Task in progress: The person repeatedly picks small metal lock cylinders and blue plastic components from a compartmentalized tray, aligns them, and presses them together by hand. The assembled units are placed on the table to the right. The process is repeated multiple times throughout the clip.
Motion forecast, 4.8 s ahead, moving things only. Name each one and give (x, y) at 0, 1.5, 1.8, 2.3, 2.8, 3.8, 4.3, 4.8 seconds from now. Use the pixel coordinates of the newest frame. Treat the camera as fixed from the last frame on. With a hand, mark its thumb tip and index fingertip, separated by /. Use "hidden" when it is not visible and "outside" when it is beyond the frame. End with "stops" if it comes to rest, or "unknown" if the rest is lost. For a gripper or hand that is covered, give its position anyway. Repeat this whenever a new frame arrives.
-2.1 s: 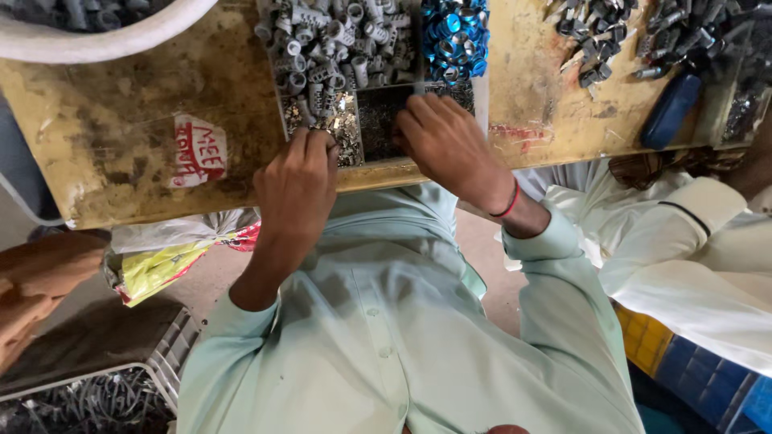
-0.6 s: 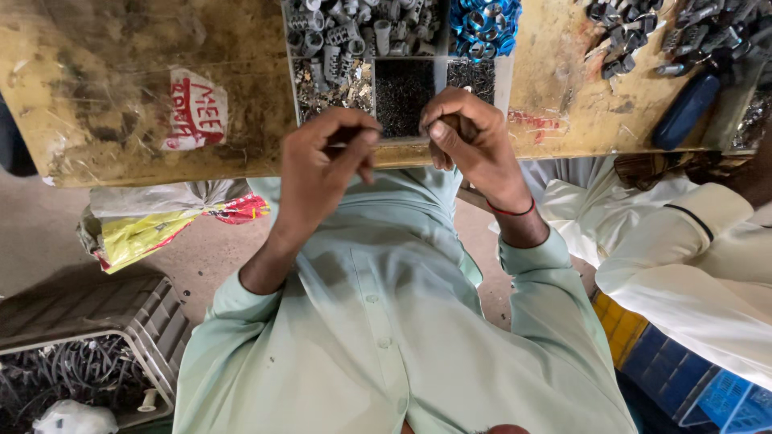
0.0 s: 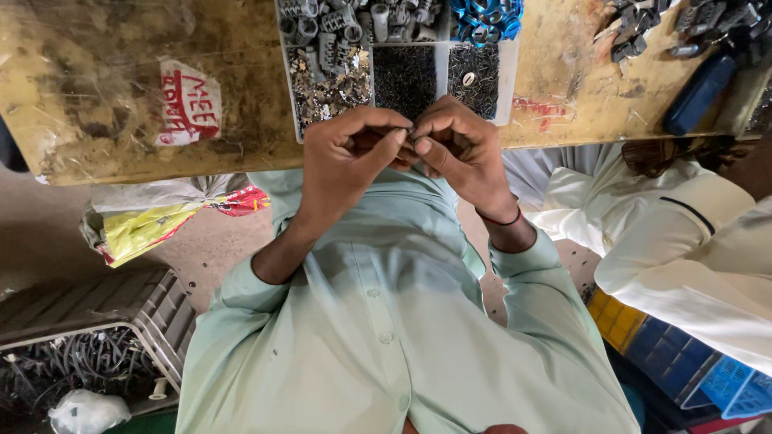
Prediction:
tiny metal lock shutter plate: (409, 131) (415, 132) (416, 137) (437, 128) (435, 141) (404, 151) (405, 136) (387, 133)
left hand: (398, 133)/(405, 126) (408, 138)/(410, 127) (411, 141)/(412, 132) (428, 130)/(434, 126) (425, 145)/(428, 139) (397, 156)/(397, 152) (397, 142)/(399, 137) (379, 140)/(380, 132)
right hand: (422, 143)/(420, 139) (491, 89)/(501, 83) (508, 91)/(516, 87) (442, 143)/(457, 131) (433, 146)/(452, 125) unknown

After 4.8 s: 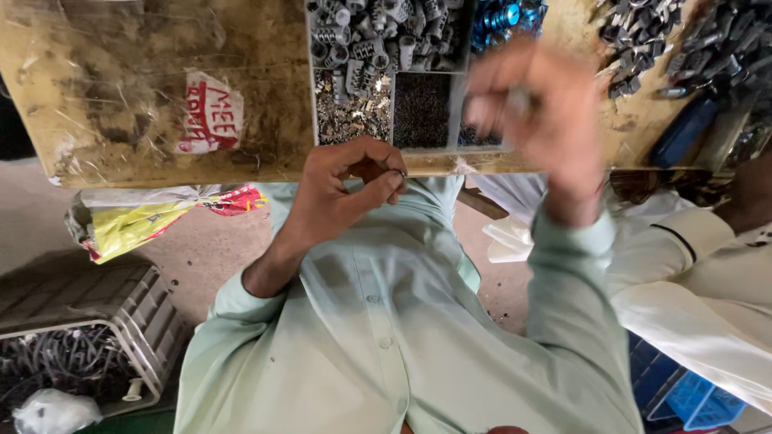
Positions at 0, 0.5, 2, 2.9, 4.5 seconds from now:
grey metal lock cylinder: hidden (432, 172) (418, 197) (439, 185) (402, 153)
blue lock cap: hidden hidden hidden (448, 186) (418, 155)
tiny metal lock shutter plate: (403, 174) (428, 177) hidden hidden hidden
left hand: (396, 179)/(397, 172) (420, 182)/(418, 179) (430, 202)/(435, 191) (438, 210)/(444, 205) (422, 165)/(431, 145)

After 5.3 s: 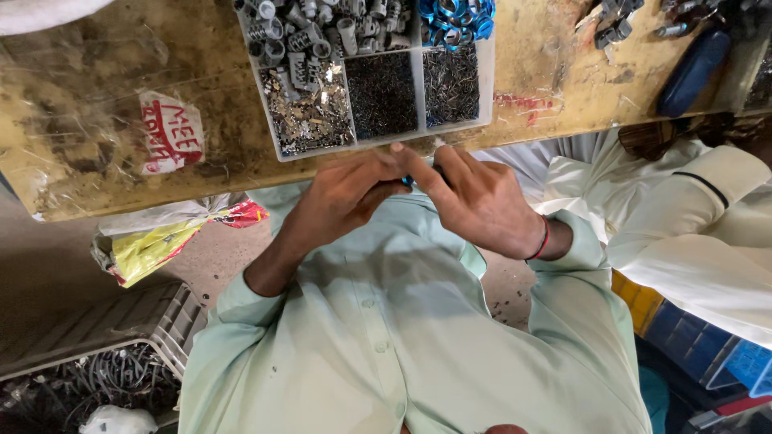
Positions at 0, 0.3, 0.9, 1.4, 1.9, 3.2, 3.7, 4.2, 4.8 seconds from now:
blue lock cap: (407, 181) (417, 205) (480, 115) (538, 32) stops
black-headed keys on a ring: (437, 171) (446, 194) (616, 42) (545, 60) stops
tiny metal lock shutter plate: hidden hidden hidden hidden hidden (402, 137) (397, 155) (392, 144) (407, 146)
left hand: (403, 192)/(401, 172) (412, 219)/(417, 197) (368, 147)/(366, 131) (326, 133)/(317, 131) (320, 141)/(325, 127) (391, 145)/(394, 129) (390, 160)/(392, 152) (387, 150)/(389, 140) (399, 151)/(404, 144)
right hand: (446, 183)/(408, 143) (457, 202)/(412, 171) (576, 82)/(613, 47) (408, 119)/(419, 107) (396, 110)/(401, 96) (412, 133)/(401, 142) (407, 151)/(399, 122) (462, 98)/(466, 91) (418, 155)/(424, 147)

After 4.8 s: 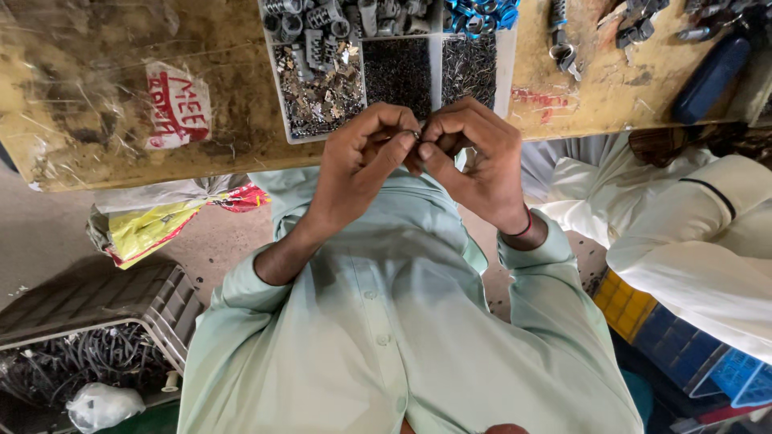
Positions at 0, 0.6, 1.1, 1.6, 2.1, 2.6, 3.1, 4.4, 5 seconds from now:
tiny metal lock shutter plate: (416, 134) (405, 141) (393, 131) (388, 126) (403, 138) hidden hidden hidden hidden
left hand: (407, 138)/(413, 132) (399, 146)/(401, 137) (388, 134)/(389, 131) (383, 129)/(385, 125) (396, 140)/(397, 135) (401, 144)/(394, 144) (403, 145)/(399, 128) (404, 165)/(414, 150) (417, 151)/(422, 129)
right hand: (427, 145)/(434, 136) (416, 147)/(411, 140) unknown

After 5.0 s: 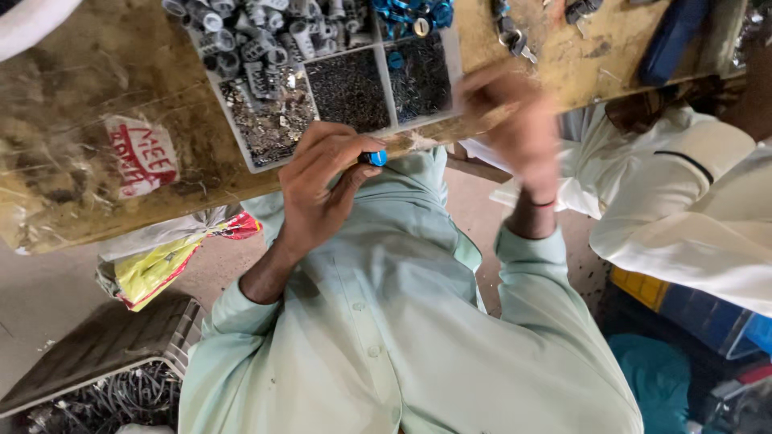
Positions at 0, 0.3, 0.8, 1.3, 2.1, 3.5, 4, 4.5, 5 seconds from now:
grey metal lock cylinder: (499, 6) (499, 6) (401, 114) (431, 157) hidden hidden hidden hidden hidden
blue lock cap: (502, 16) (502, 16) (407, 115) hidden hidden hidden hidden hidden hidden
black-headed keys on a ring: (514, 40) (530, 36) (430, 126) (442, 130) hidden hidden hidden hidden hidden
grey metal lock cylinder: (364, 158) (372, 150) (392, 147) (434, 181) hidden hidden hidden hidden hidden
blue lock cap: (378, 158) (385, 150) (403, 145) (430, 168) hidden hidden hidden hidden hidden
left hand: (377, 165)/(375, 143) (385, 157)/(385, 136) (399, 154)/(395, 135) (395, 191)/(384, 186) (302, 143)/(290, 143) (328, 140)/(322, 129) (368, 152)/(367, 140) (369, 160)/(368, 145) (365, 156)/(363, 151)
right hand: (474, 106)/(468, 77) (529, 55)/(544, 20) (423, 140)/(472, 129) (435, 149)/(433, 93) (369, 125)/(371, 110) (415, 117)/(412, 111) (388, 143)/(385, 133) (383, 155)/(392, 140) (409, 70)/(411, 56)

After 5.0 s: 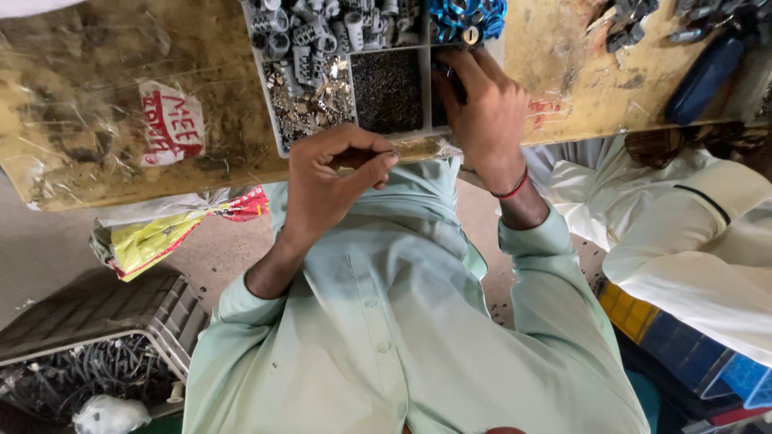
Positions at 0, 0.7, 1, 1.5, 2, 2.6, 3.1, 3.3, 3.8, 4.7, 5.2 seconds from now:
blue lock cap: (446, 72) (459, 82) (450, 86) (450, 86) (450, 86) (450, 86) (450, 86) (450, 86) (445, 88) (478, 26) hidden
tiny metal lock shutter plate: (396, 153) (390, 150) (389, 148) (391, 151) (405, 144) (401, 154) (402, 155) (399, 158) (391, 167) (379, 154) (375, 157)
left hand: (389, 158)/(387, 152) (386, 153)/(386, 151) (383, 154)/(381, 151) (386, 155)/(387, 150) (397, 150)/(401, 145) (393, 157)/(392, 151) (392, 159)/(391, 151) (392, 163)/(390, 158) (385, 171)/(390, 171) (372, 157)/(375, 151) (367, 161)/(372, 156)
right hand: (444, 77)/(448, 62) (457, 92)/(458, 63) (458, 108)/(461, 101) (466, 99)/(469, 92) (417, 153)/(423, 147) (412, 163)/(418, 152) (411, 164)/(415, 152) (407, 165)/(415, 153) (449, 107)/(452, 93) (477, 22)/(475, 13) (398, 23)/(401, 13)

